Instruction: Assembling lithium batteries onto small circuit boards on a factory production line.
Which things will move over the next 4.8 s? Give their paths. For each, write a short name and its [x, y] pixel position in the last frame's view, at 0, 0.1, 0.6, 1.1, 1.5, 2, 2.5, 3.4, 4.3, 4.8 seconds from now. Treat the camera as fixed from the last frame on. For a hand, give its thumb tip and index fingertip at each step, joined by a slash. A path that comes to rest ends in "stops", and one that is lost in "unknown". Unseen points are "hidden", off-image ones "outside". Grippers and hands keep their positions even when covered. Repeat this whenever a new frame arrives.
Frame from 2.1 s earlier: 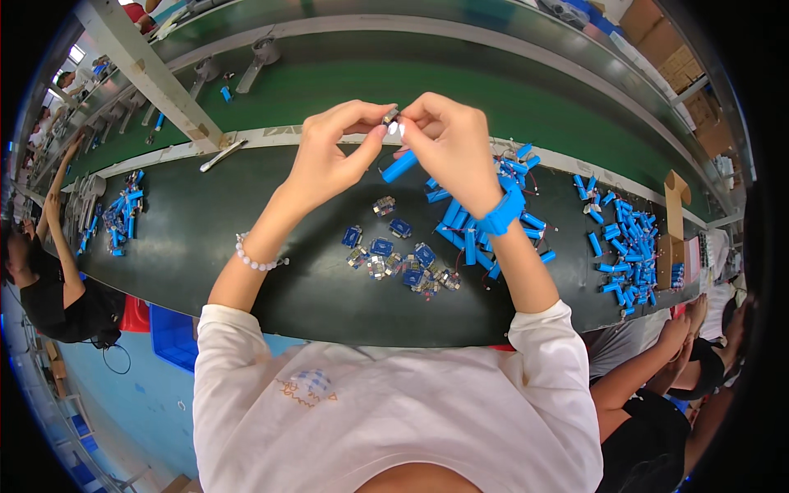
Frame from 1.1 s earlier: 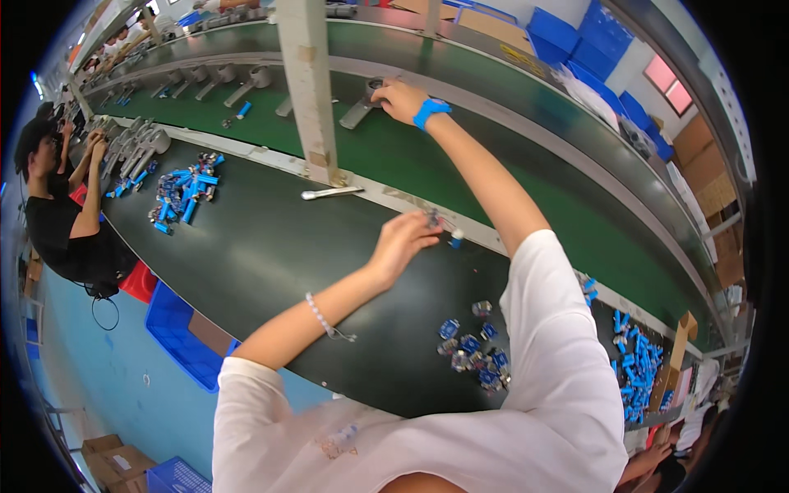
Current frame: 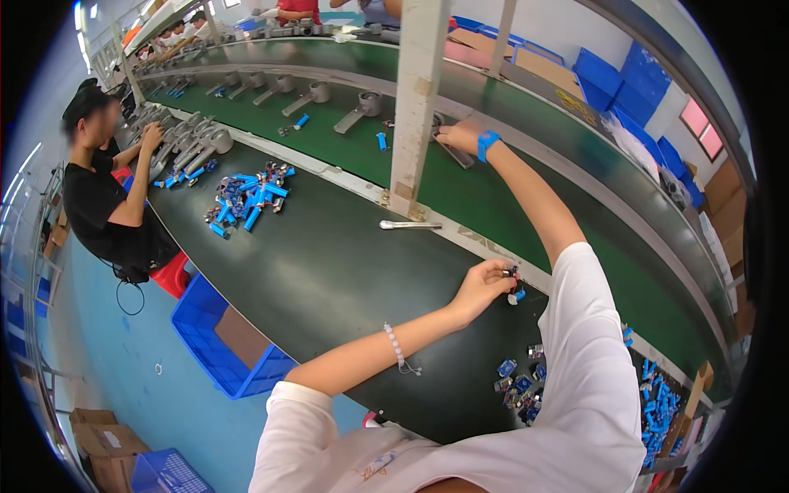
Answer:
small blue circuit board: [509, 272] [509, 271] [510, 268] [497, 256] [495, 256] [507, 284] [517, 304] [505, 289] [510, 285] [507, 278]
blue cylindrical battery: [518, 296] [516, 296] [516, 292] [507, 285] [497, 287] [495, 315] [503, 329] [500, 317] [495, 317] [495, 306]
grey plastic fan housing: [449, 139] [445, 142] [435, 141] [520, 187] [562, 288] [549, 324] [549, 324] [533, 327] [549, 329] [542, 316]
left hand: [512, 281]/[514, 269] [512, 280]/[514, 267] [512, 277]/[515, 266] [498, 265]/[501, 254] [493, 261]/[497, 258] [511, 295]/[510, 276] [518, 314]/[525, 292] [509, 295]/[513, 273] [512, 291]/[516, 265] [508, 289]/[508, 268]
right hand: [449, 141]/[443, 139] [442, 141]/[441, 140] [425, 126]/[425, 123] [520, 162]/[517, 160] [549, 261]/[545, 261] [535, 297]/[534, 289] [528, 303]/[525, 300] [534, 312]/[528, 310] [534, 299]/[526, 300] [523, 285]/[521, 285]

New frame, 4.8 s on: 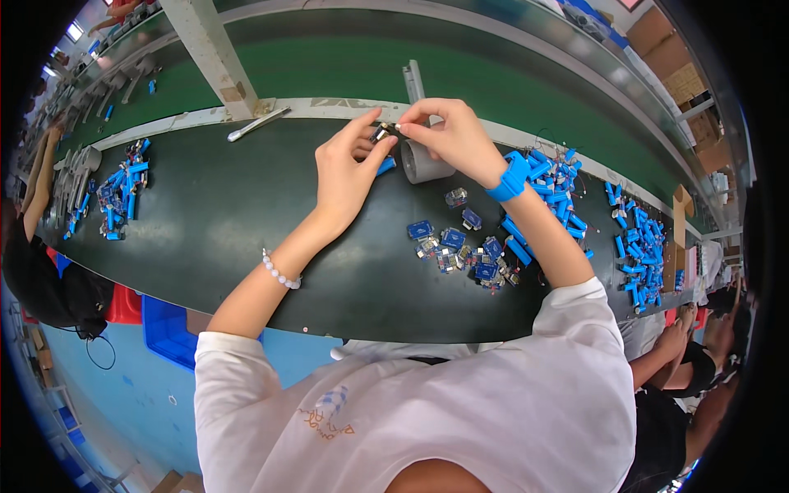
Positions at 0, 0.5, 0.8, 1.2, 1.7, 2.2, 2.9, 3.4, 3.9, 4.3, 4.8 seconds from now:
small blue circuit board: [385, 129] [386, 125] [386, 124] [391, 126] [392, 129] [401, 127] [407, 125] [405, 127] [421, 26] [418, 48] [382, 47]
blue cylindrical battery: [386, 165] [383, 156] hidden hidden hidden hidden hidden hidden hidden [432, 81] [386, 80]
grey plastic fan housing: [423, 148] [416, 151] [417, 154] [418, 156] [416, 156] [422, 153] [426, 154] [427, 156] [394, 48] [411, 51] [397, 40]
left hand: [392, 141]/[383, 119] [378, 133]/[372, 114] [378, 135]/[373, 114] [376, 135]/[372, 116] [375, 135]/[375, 117] [374, 138]/[378, 114] [375, 139]/[382, 112] [373, 141]/[381, 116] [351, 124]/[325, 87] [377, 138]/[380, 108] [544, 467]/[538, 470]
right hand: [406, 129]/[405, 131] [393, 120]/[392, 124] [394, 119]/[392, 120] [386, 124]/[382, 126] [387, 123]/[385, 127] [390, 122]/[387, 124] [390, 121]/[388, 126] [388, 123]/[386, 129] [413, 42]/[409, 36] [412, 63]/[429, 47] [372, 61]/[383, 70]

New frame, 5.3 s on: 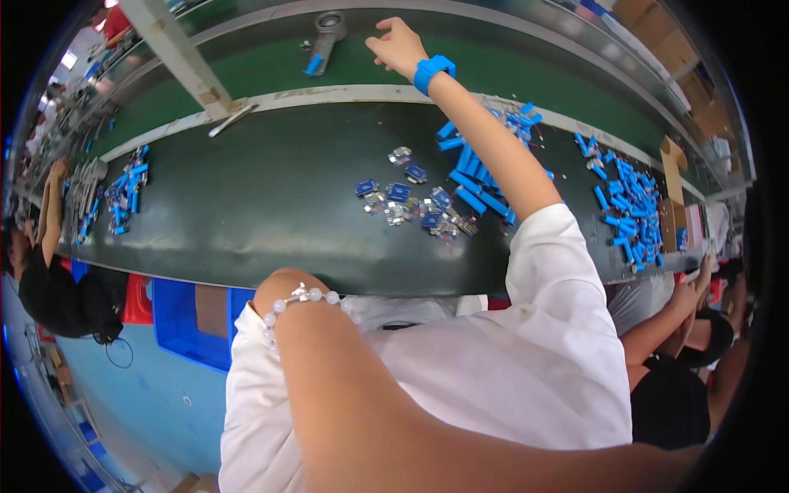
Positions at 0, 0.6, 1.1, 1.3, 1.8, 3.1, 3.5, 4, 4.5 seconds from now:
small blue circuit board: [399, 155] [399, 155] [399, 155] [399, 155] [399, 155] [405, 159] [399, 162] [392, 145] [386, 136]
blue cylindrical battery: hidden hidden hidden hidden hidden hidden [476, 129] [482, 124] [520, 102]
right hand: [366, 42]/[380, 25] [432, 72]/[433, 55] [430, 123]/[423, 116] [424, 137]/[420, 130] [484, 103]/[482, 99] [499, 120]/[507, 117] [469, 102]/[472, 104] [477, 95]/[479, 93] [493, 68]/[488, 72]

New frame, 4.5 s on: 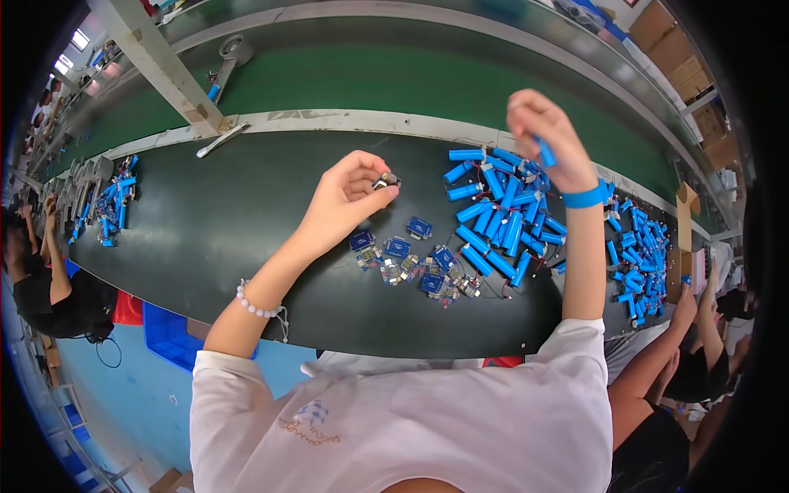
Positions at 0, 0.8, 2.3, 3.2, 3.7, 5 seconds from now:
small blue circuit board: [386, 181] [391, 171] [394, 185] [382, 197] [374, 188] [241, 122]
blue cylindrical battery: [545, 152] [444, 186] [438, 196] hidden hidden [244, 176]
left hand: [395, 190]/[388, 175] [388, 187]/[392, 150] [385, 204]/[388, 180] [370, 214]/[369, 199] [357, 198]/[360, 178] [254, 114]/[254, 124]
right hand: [520, 108]/[512, 111] [407, 183]/[408, 180] [404, 193]/[416, 193] [399, 203]/[412, 205] [396, 200]/[405, 201] [513, 174]/[507, 166]

